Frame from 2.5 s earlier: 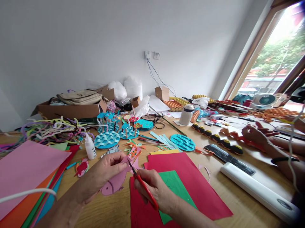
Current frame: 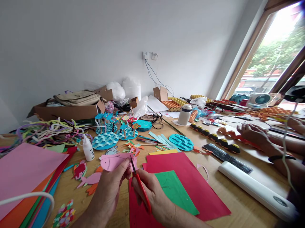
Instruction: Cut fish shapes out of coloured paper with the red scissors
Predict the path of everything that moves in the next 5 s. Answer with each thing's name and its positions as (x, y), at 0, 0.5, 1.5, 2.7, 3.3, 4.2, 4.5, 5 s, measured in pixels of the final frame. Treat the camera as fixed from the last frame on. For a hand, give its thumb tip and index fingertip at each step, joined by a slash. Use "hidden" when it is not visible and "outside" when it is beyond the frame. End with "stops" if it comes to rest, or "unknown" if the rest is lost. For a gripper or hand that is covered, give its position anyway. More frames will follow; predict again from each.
pink paper fish: (117, 162) (116, 162) (116, 155) (117, 155) (119, 150) stops
left hand: (131, 159)/(130, 163) (132, 159)/(130, 164) (130, 157)/(129, 160) (130, 158)/(132, 160) (128, 157)/(127, 164) (125, 155)/(125, 164) (126, 156)/(126, 164) (129, 157)/(129, 161)
right hand: (132, 176)/(134, 187) (131, 176)/(134, 187) (132, 179)/(140, 189) stops

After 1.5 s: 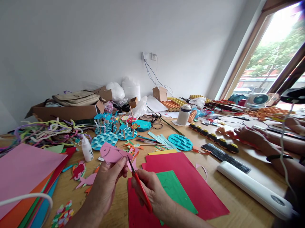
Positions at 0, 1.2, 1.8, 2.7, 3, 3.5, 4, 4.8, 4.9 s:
pink paper fish: (115, 155) (116, 155) (118, 150) (120, 148) (119, 149) (119, 149) (119, 150) (120, 148) (121, 148)

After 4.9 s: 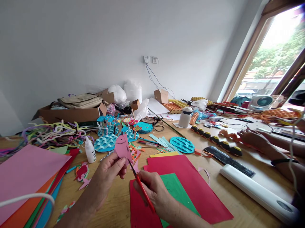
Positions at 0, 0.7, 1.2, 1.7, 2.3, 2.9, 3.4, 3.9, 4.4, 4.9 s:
pink paper fish: (123, 149) (125, 150) (125, 150) (122, 153) (123, 156) (123, 155) (123, 156) stops
left hand: (129, 158)/(129, 165) (129, 159)/(129, 166) (129, 159)/(128, 165) (128, 158)/(126, 162) (130, 159)/(128, 166) (130, 160)/(127, 166) (130, 164)/(129, 171) (131, 166)/(127, 175) (133, 164)/(129, 172) (133, 163)/(129, 171)

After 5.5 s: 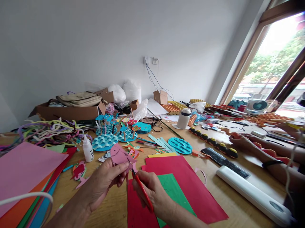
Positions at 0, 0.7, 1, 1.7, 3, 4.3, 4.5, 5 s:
pink paper fish: (121, 157) (122, 159) (123, 159) (122, 159) (122, 164) (129, 165) (130, 165) (131, 167)
left hand: (131, 162)/(129, 168) (129, 160)/(125, 168) (129, 160)/(125, 170) (127, 156)/(124, 166) (123, 157)/(119, 158) (131, 159)/(127, 164) (132, 160)/(127, 166) (134, 160)/(129, 168)

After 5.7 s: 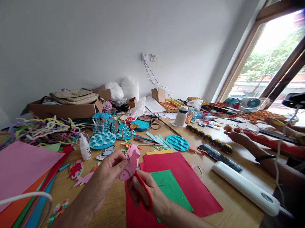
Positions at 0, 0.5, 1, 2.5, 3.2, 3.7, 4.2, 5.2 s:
red scissors: (142, 184) (142, 186) (142, 185) (156, 152) (162, 151) (162, 151) (164, 151) (166, 149)
pink paper fish: (130, 165) (129, 165) (130, 165) (139, 163) (149, 155) (149, 155) (150, 154) (153, 151)
pink paper offcut: hidden hidden hidden (149, 174) (149, 172) (149, 174) (147, 172) (132, 163)
left hand: (133, 158)/(127, 166) (133, 158)/(127, 166) (132, 158)/(129, 165) (134, 155)/(136, 157) (149, 169)/(148, 164) (149, 168)/(148, 163) (149, 166)/(149, 161) (139, 147)/(139, 142)
right hand: (133, 175)/(129, 190) (133, 176)/(129, 190) (134, 176)/(131, 191) (145, 162)/(149, 154) (154, 155)/(157, 152) (154, 155)/(157, 152) (156, 154)/(158, 151) (158, 151)/(160, 150)

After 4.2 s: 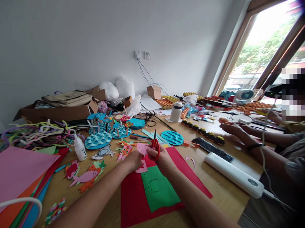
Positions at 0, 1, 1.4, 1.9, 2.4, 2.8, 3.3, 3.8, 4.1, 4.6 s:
red scissors: (156, 146) (158, 144) (156, 146) (136, 155) (132, 150) (127, 150) (126, 160) (125, 176) (126, 178) (127, 178)
pink paper fish: (143, 149) (145, 147) (140, 148) (119, 157) (109, 155) (108, 160) (99, 159) (101, 155) (104, 156) (105, 156)
pink paper offcut: (142, 167) (127, 160) hidden hidden hidden hidden hidden (124, 152) stops
left hand: (144, 162)/(144, 157) (134, 144)/(134, 140) (135, 154)/(137, 150) (122, 161)/(122, 159) (110, 155)/(112, 154) (108, 154)/(110, 154) (105, 151)/(105, 154) (108, 148)/(106, 150) (110, 149)/(107, 151) (113, 151)/(108, 155)
right hand: (147, 149)/(151, 147) (150, 146)/(153, 145) (145, 148)/(150, 146) (126, 164)/(132, 157) (117, 156)/(125, 151) (114, 158)/(121, 151) (118, 158)/(122, 164) (113, 168)/(119, 183) (114, 169)/(121, 185) (115, 169)/(121, 185)

